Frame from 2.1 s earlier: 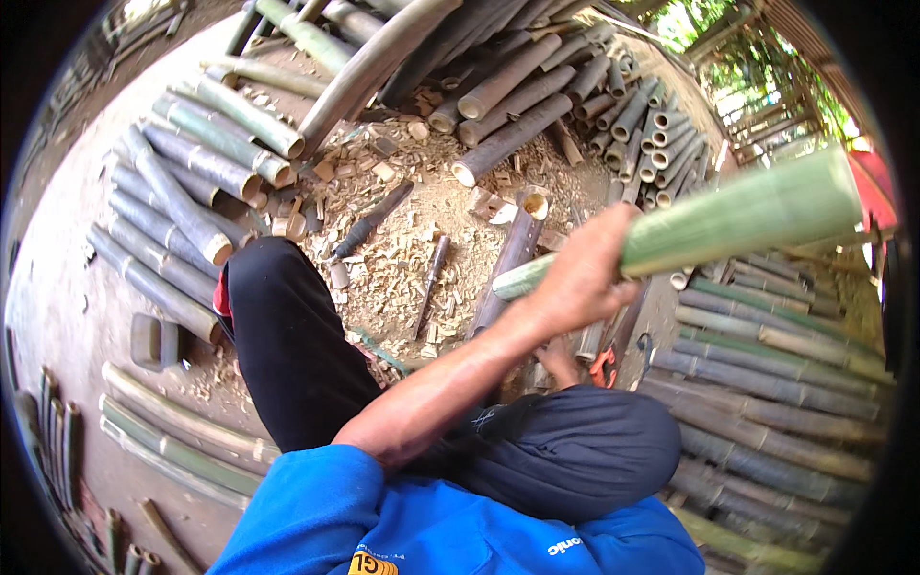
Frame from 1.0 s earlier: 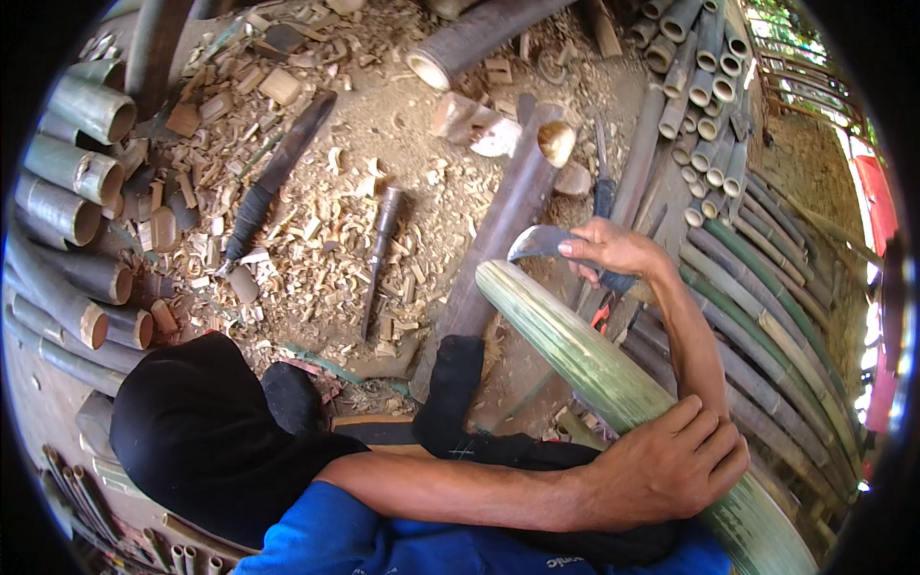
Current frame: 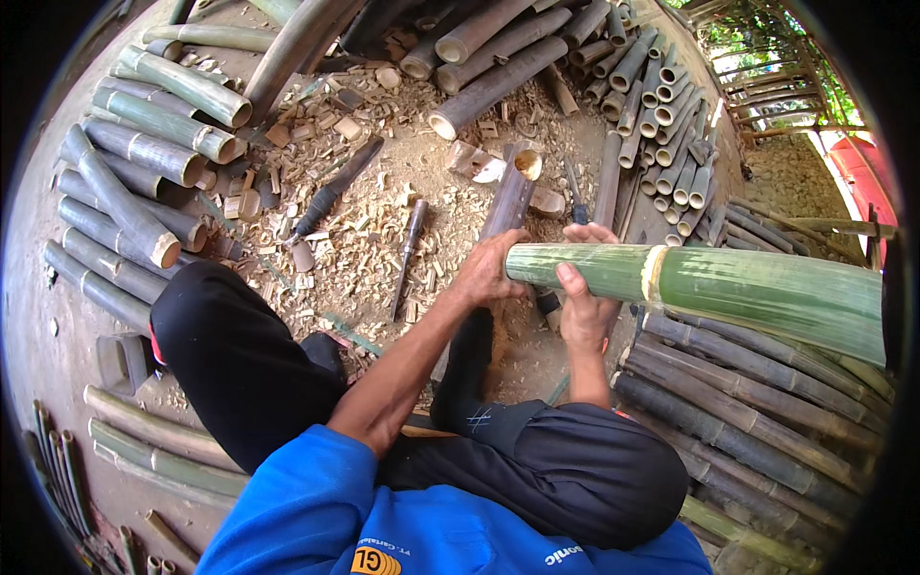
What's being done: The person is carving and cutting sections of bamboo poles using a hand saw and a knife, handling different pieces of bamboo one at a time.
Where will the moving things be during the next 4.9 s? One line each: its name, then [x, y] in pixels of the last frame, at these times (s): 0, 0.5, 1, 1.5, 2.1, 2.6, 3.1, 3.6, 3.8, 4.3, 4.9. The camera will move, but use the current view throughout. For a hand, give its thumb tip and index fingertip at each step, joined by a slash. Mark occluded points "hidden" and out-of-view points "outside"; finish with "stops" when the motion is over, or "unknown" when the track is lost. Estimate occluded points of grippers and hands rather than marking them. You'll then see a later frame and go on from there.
green bamboo pole: [661, 277] [645, 331] [662, 277] [652, 348] [654, 289] [722, 382] [586, 275] [571, 241] stops
dark bamboo section with two holes: [503, 223] [503, 223] [503, 223] [503, 223] [503, 223] [503, 223] [503, 223] [503, 223] [503, 223] [503, 223] [562, 209]
metal chisel: [408, 256] [408, 256] [408, 256] [408, 256] [408, 256] [408, 256] [410, 244] [411, 233] [364, 167] [293, 148] [293, 148]
short wooden mallet: hidden hidden hidden hidden hidden hidden hidden hidden [503, 330] [522, 362] [522, 362]
left hand: [519, 292]/[524, 236] [521, 283]/[520, 256] [516, 283]/[513, 256] [524, 289]/[527, 259] [516, 281]/[517, 254] [563, 329]/[573, 299] [461, 254]/[447, 222] [397, 240]/[386, 224] [363, 174]/[358, 164] [395, 176]/[383, 155] [584, 191]/[565, 149]
right hand: [555, 275]/[590, 233] [548, 298]/[583, 255] [553, 290]/[586, 247] [559, 312]/[594, 267] [558, 293]/[591, 251] [647, 358]/[683, 302] [546, 328]/[569, 315] [491, 343]/[504, 327] [475, 372]/[497, 351] [488, 381]/[503, 368] [483, 386]/[496, 378]

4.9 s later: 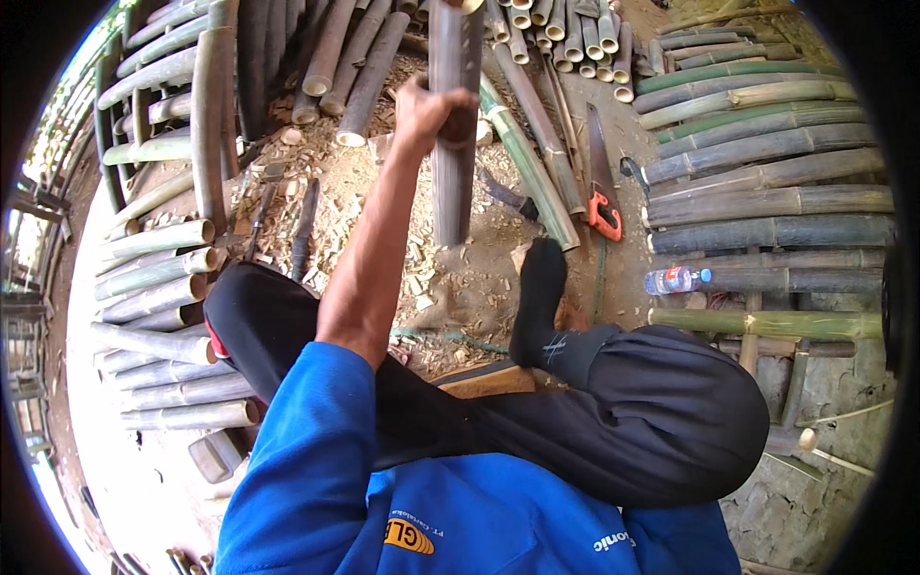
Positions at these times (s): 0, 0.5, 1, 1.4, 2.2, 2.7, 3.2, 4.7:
dark bamboo section with two holes: [454, 122] [379, 17] [262, 163] [326, 232] [364, 224] [361, 239] [364, 220] [367, 224]
pale wooden block: [428, 142] [428, 142] [440, 142] [417, 157] [439, 198] stops
hand saw with orange handle: [601, 178] [601, 178] [601, 178] [601, 178] [601, 178] [601, 178] [601, 178] [511, 215]
left hand: [468, 98]/[439, 82] [407, 7]/outside [224, 161]/[223, 164] [287, 239]/[297, 246] [435, 217]/[413, 203] [431, 207]/[413, 170] [431, 202]/[414, 174] [453, 187]/[427, 184]
right hand: [531, 317]/[541, 303] [523, 209]/[527, 203] [478, 147]/[463, 126] [466, 208]/[478, 178] [543, 352]/[557, 337] [550, 389]/[559, 380] [564, 377]/[570, 372] [555, 296]/[552, 271]

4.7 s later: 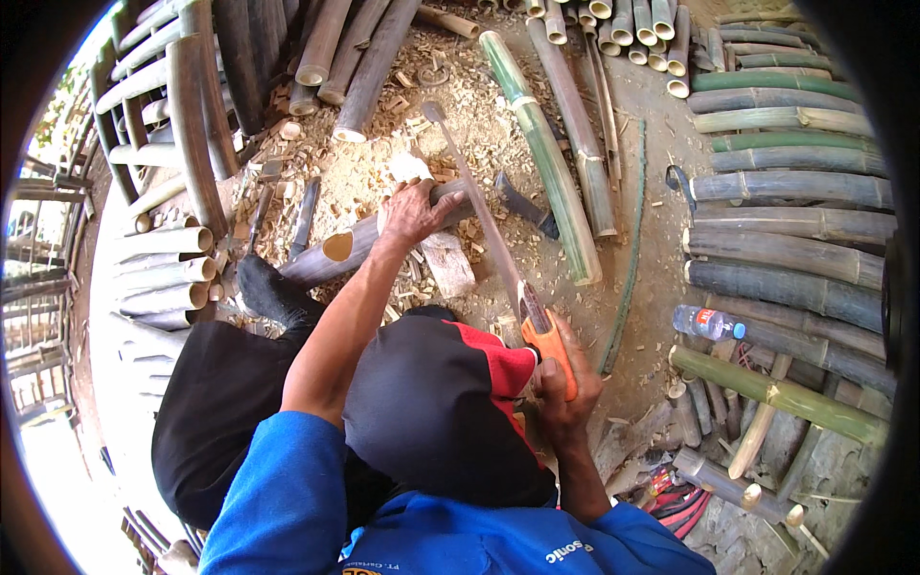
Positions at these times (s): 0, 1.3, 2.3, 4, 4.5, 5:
dark bamboo section with two holes: [359, 240] [372, 258] [365, 261] [362, 256] [362, 258] [368, 251]
hand saw with orange handle: [506, 266] [475, 202] [511, 293] [504, 287] [506, 284] [489, 232]
left hand: [461, 196]/[436, 187] [457, 238]/[436, 204] [460, 240]/[434, 203] [451, 241]/[425, 206] [454, 239]/[431, 203] [461, 226]/[435, 196]
right hand: [549, 360]/[555, 323] [507, 255]/[514, 226] [548, 359]/[549, 329] [537, 368]/[544, 329] [539, 348]/[543, 309] [522, 302]/[526, 270]

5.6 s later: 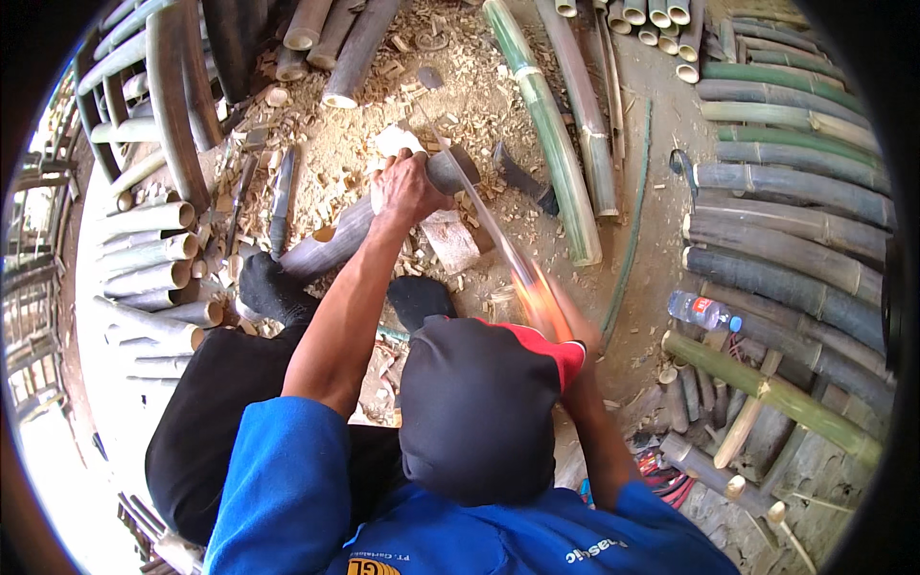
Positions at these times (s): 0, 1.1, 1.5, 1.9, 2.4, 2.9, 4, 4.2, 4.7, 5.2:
hand saw with orange handle: [499, 241] [505, 257] [509, 282] [509, 277] [516, 290] [516, 284] [491, 235] [486, 218] [529, 294] [519, 283]
left hand: [447, 202]/[421, 167] [446, 201]/[413, 154] [439, 207]/[406, 154] [437, 203]/[406, 154] [435, 208]/[404, 159] [442, 208]/[408, 158] [447, 199]/[410, 153] [452, 207]/[414, 159] [450, 214]/[418, 169] [443, 212]/[410, 168]
right hand: [531, 310]/[536, 276] [543, 313]/[543, 282] [547, 351]/[544, 315] [541, 341]/[544, 303] [543, 359]/[551, 319] [551, 373]/[561, 333] [524, 290]/[524, 259] [506, 261]/[509, 227] [557, 365]/[564, 331] [548, 348]/[553, 313]

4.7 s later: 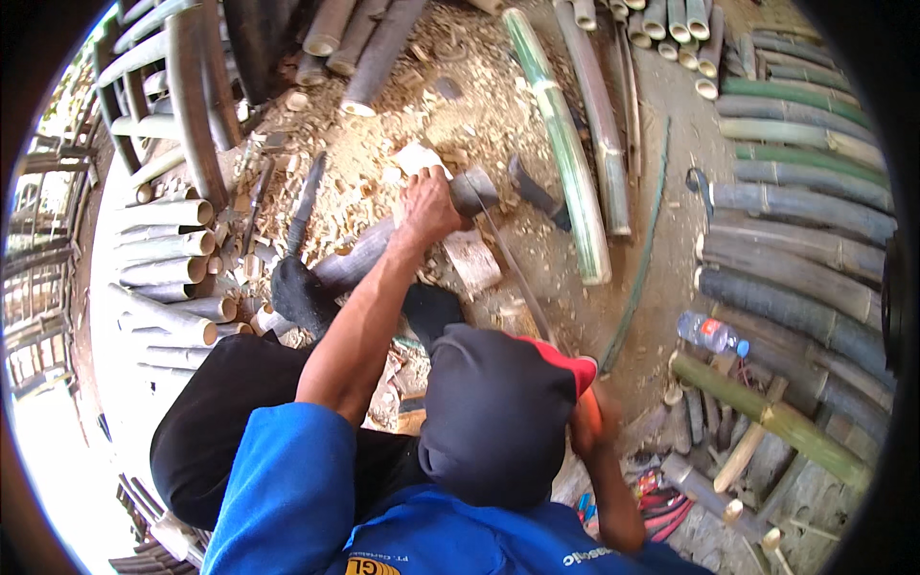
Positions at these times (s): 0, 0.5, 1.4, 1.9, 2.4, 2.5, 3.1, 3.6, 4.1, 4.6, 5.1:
dark bamboo section with two holes: [371, 249] [365, 245] [370, 243] [361, 241] [371, 239] [382, 243] [384, 238] [410, 237] [411, 241] [373, 241] [361, 241]
hand saw with orange handle: [535, 309] [545, 295] [562, 312] [551, 305] [554, 296] [534, 237] [534, 240] [533, 238] [522, 226] [517, 215] [577, 335]
left hand: [463, 227]/[435, 181] [457, 224]/[427, 180] [454, 218]/[421, 175] [456, 225]/[423, 179] [456, 220]/[424, 177] [459, 220]/[427, 175] [459, 218]/[421, 172] [452, 221]/[416, 177] [458, 218]/[422, 171] [454, 224]/[419, 175] [441, 224]/[419, 176]
right hand: [558, 380]/[567, 347] [550, 363]/[556, 329] [555, 368]/[558, 337] [541, 360]/[548, 330] [537, 341]/[543, 314] [511, 288]/[517, 268] [506, 290]/[514, 271] [503, 292]/[513, 276] [498, 271]/[507, 256] [492, 267]/[500, 255] [561, 412]/[574, 374]

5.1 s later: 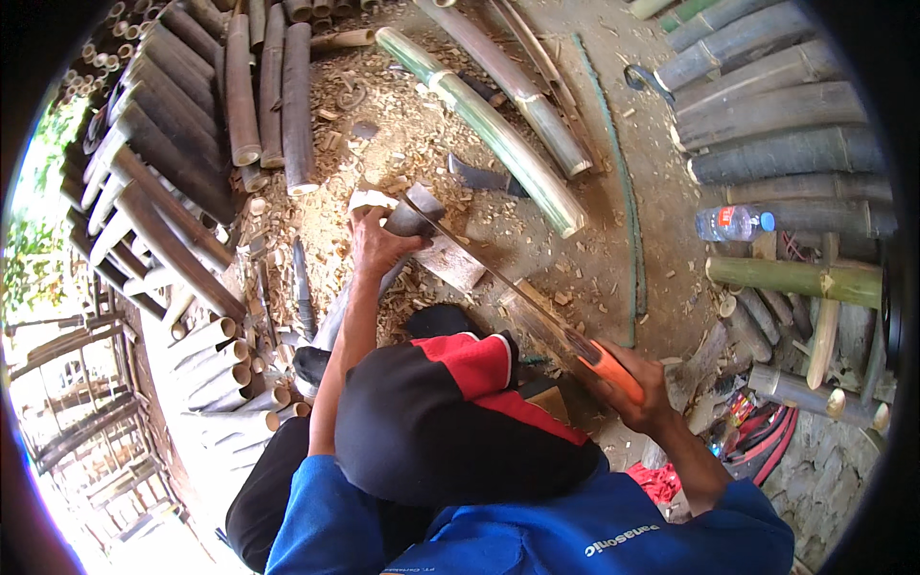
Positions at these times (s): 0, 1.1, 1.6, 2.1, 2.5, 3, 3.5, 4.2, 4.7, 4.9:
short curved knife: [484, 177] [484, 177] [484, 177] [484, 177] [484, 177] [484, 177] [501, 187] [513, 185] stops
dark bamboo section with two holes: [346, 298] [354, 314] [354, 314] [345, 314] [351, 320] [351, 320] [371, 293] [367, 301] [371, 286] [377, 282]
hand saw with orange handle: [532, 305] [652, 301] [456, 196] stops
long knife with black wrapped handle: [303, 287] [303, 287] [303, 287] [303, 287] [306, 301] [252, 269] [245, 275] stops
small bamboo ring offcut: [425, 200] [425, 200] [425, 200] [405, 190] hidden hidden hidden hidden hidden hidden
left hand: [423, 246]/[386, 215] [245, 268]/[239, 274] [240, 386]/[240, 379] [395, 313]/[395, 295] [328, 313]/[307, 313] [280, 286]/[258, 289] [372, 341]/[361, 301] [383, 333]/[354, 301] [383, 316]/[362, 286] [395, 312]/[366, 284]
right hand: [592, 380]/[593, 335] [630, 329]/[635, 292] [568, 259]/[551, 217] [480, 177]/[443, 153] [421, 83]/[423, 45] [474, 200]/[467, 164] [527, 199]/[523, 180] [541, 157]/[538, 124] [532, 207]/[525, 185] [531, 216]/[534, 195]

